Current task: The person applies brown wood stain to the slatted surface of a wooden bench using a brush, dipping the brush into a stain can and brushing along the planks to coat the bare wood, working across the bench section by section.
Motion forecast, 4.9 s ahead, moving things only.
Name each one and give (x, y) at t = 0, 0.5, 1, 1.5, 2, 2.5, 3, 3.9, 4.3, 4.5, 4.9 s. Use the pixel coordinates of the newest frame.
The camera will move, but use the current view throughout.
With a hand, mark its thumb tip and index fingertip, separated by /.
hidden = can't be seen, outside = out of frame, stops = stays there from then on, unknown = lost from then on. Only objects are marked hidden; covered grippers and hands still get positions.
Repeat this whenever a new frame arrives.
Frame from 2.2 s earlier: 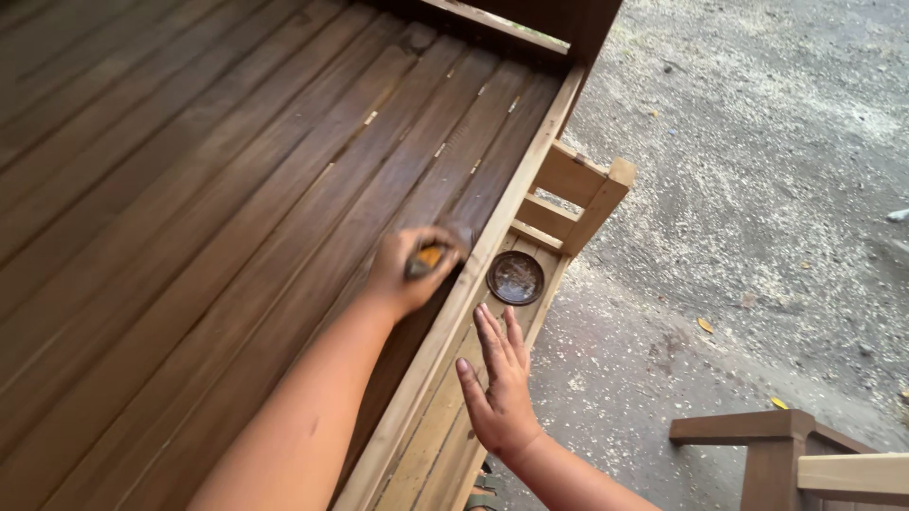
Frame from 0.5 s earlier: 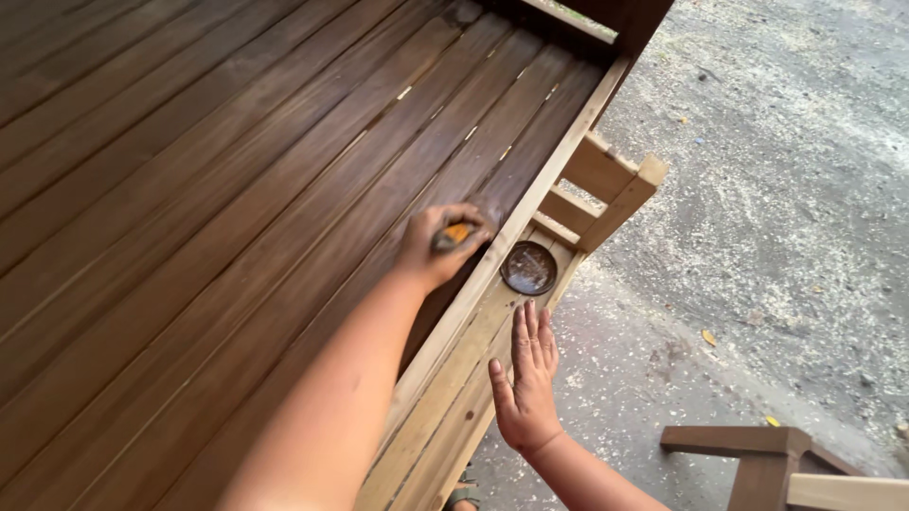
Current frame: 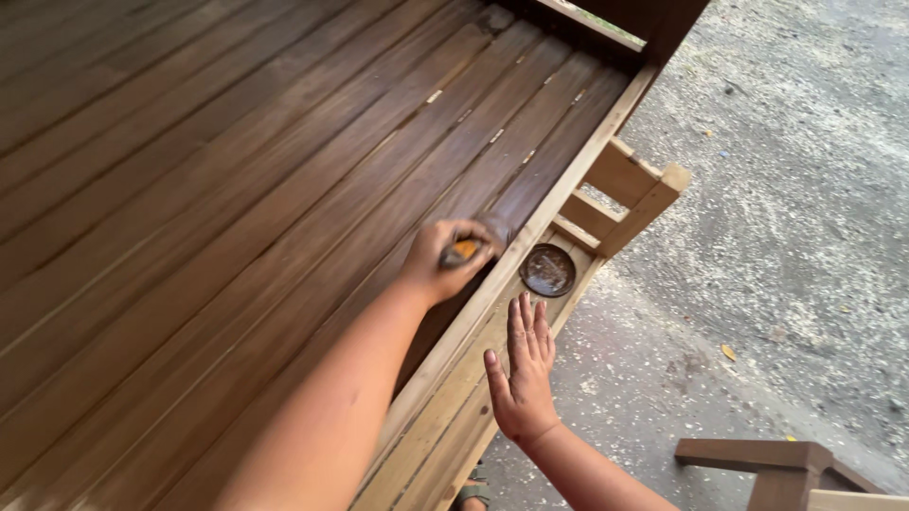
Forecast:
paintbrush with orange and grey handle: (472, 246) outside outside outside outside outside outside outside outside outside outside
left hand: (491, 251)/(489, 242) outside outside outside outside outside outside outside outside outside outside
right hand: (489, 353)/(516, 301) outside/(346, 457) outside/(227, 471) outside/(215, 459) outside/(219, 455) outside/(135, 510) outside/(132, 495) outside outside outside outside

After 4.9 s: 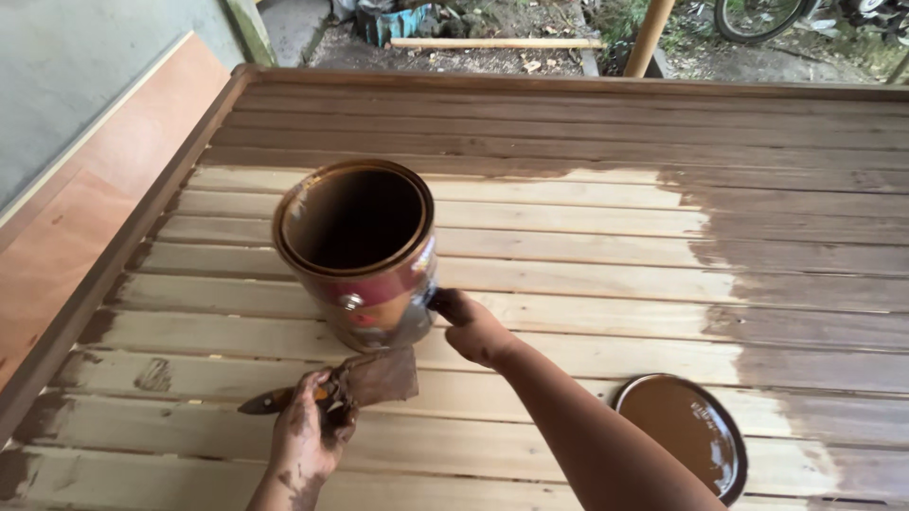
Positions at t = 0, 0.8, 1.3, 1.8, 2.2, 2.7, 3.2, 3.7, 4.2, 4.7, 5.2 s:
paintbrush with orange and grey handle: (334, 387) (279, 387) (470, 395) (540, 405) (435, 364) (379, 276) (322, 289) (552, 445) (648, 502) (531, 453) (460, 273)
open can of wood stain: (359, 257) (251, 263) stops
large round can lid holding stain: (680, 440) (680, 440) (668, 467) (655, 473) (643, 495) stops
left hand: (309, 378)/(326, 379) (261, 374)/(278, 380) (455, 376)/(465, 390) (523, 388)/(536, 403) (414, 352)/(426, 344) (352, 272)/(365, 276) (296, 288)/(305, 281) (567, 455)/(566, 435) outside/(656, 491) (541, 458)/(546, 437) (464, 266)/(462, 258)
right hand: (455, 336)/(426, 297) (378, 347)/(378, 304) (693, 401)/(719, 384) (743, 418)/(738, 439) (591, 379)/(602, 343) (445, 377)/(463, 340) (489, 371)/(522, 341) (721, 452)/(724, 463) (723, 453)/(707, 482) (676, 430)/(665, 459) (612, 309)/(636, 279)

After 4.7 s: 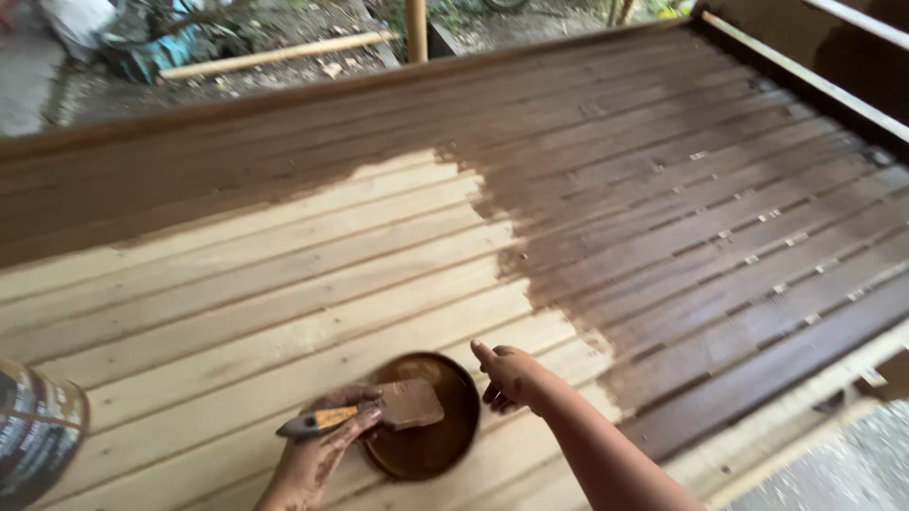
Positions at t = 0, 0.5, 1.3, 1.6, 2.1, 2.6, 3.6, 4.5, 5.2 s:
paintbrush with orange and grey handle: (362, 413) (271, 289) (426, 148) (324, 180) (327, 162) (365, 146) (343, 152) (388, 142) (407, 138)
left hand: (369, 413)/(375, 395) (271, 282)/(270, 276) (431, 145)/(428, 145) (335, 179)/(335, 176) (339, 155)/(341, 149) (379, 141)/(377, 133) (359, 146)/(363, 151) (399, 139)/(397, 136) (414, 137)/(413, 135)
right hand: (474, 343)/(482, 368) (413, 270)/(427, 239) (398, 249)/(423, 211) (396, 247)/(423, 211) (395, 245)/(424, 210) (395, 246)/(424, 211) (400, 247)/(427, 210) stops

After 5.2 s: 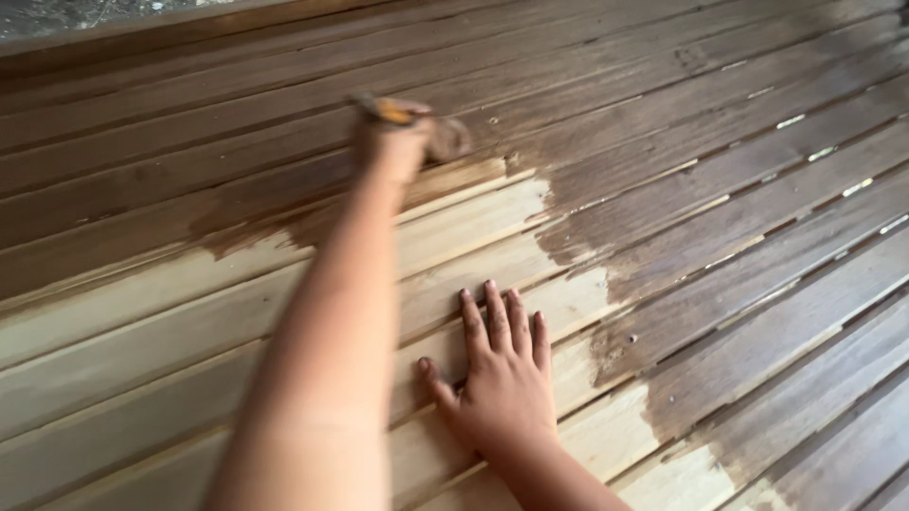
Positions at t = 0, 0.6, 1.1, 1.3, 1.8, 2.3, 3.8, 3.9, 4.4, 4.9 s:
paintbrush with orange and grey handle: (412, 122) (143, 216) (454, 117) (352, 151) (230, 183) (335, 142) (403, 134) (332, 158) (471, 117) (247, 184)
left hand: (424, 121)/(423, 117) (170, 207)/(171, 194) (466, 115)/(463, 113) (370, 142)/(373, 133) (254, 174)/(249, 162) (354, 141)/(348, 128) (415, 139)/(415, 126) (353, 158)/(350, 148) (498, 119)/(494, 111) (266, 193)/(265, 172)
right hand: (427, 363)/(473, 290) (428, 362)/(473, 285) (432, 363)/(475, 285) (431, 366)/(475, 288) (433, 365)/(479, 288) (433, 367)/(479, 291) (434, 371)/(480, 293) (433, 371)/(481, 294) (444, 374)/(486, 296) (440, 365)/(483, 287)

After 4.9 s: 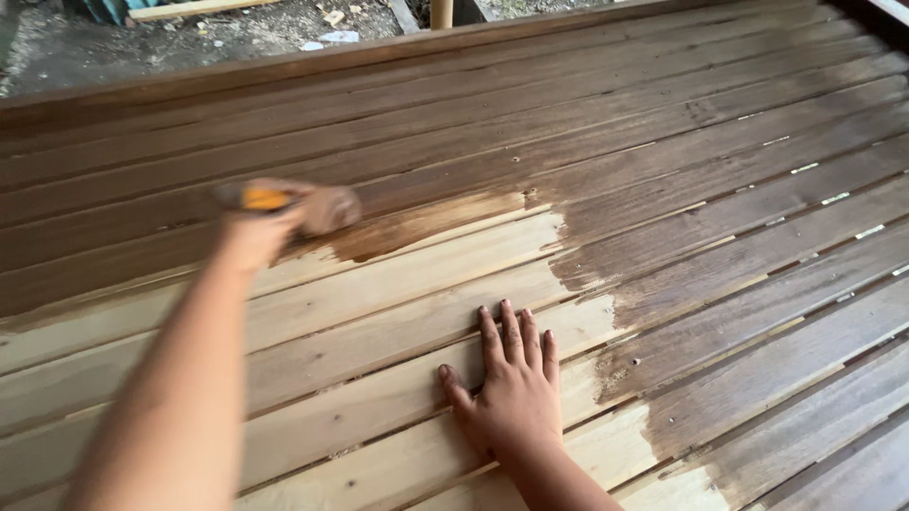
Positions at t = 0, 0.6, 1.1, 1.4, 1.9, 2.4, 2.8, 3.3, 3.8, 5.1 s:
paintbrush with orange and grey handle: (290, 203) (384, 176) (413, 172) (267, 273) outside outside outside (230, 285) (488, 188) (290, 247)
large round can lid holding stain: hidden hidden hidden outside outside outside outside (446, 484) stops
left hand: (305, 212)/(306, 194) (405, 181)/(404, 165) (434, 171)/(432, 157) (285, 264)/(273, 249) outside outside outside (260, 278)/(254, 262) (494, 189)/(491, 180) (311, 251)/(312, 234)
right hand: (447, 370)/(489, 302) (446, 366)/(491, 301) (453, 375)/(496, 311) (516, 466)/(527, 372) outside outside/(522, 478) outside/(513, 471) (500, 360)/(522, 308) (489, 359)/(524, 307) (485, 363)/(522, 312)

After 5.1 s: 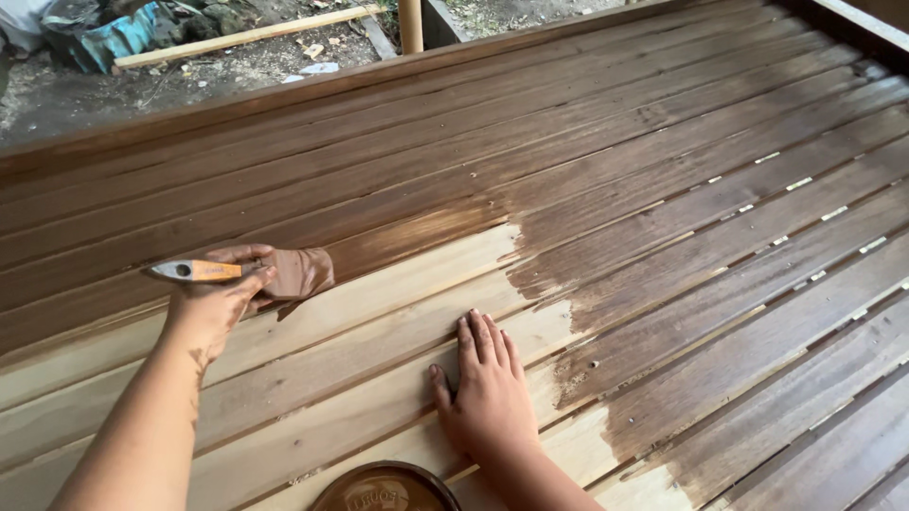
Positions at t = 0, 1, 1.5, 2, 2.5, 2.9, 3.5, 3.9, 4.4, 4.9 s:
paintbrush with orange and grey handle: (244, 271) (225, 264) (451, 210) (204, 272) (482, 187) (338, 231) (384, 221) (424, 210) (143, 313) (477, 188)
left hand: (266, 274)/(267, 256) (237, 261)/(238, 265) (469, 209)/(462, 201) (227, 269)/(236, 263) (491, 185)/(486, 186) (347, 220)/(353, 233) (401, 210)/(396, 203) (441, 210)/(437, 205) (175, 306)/(176, 292) (495, 186)/(493, 178)

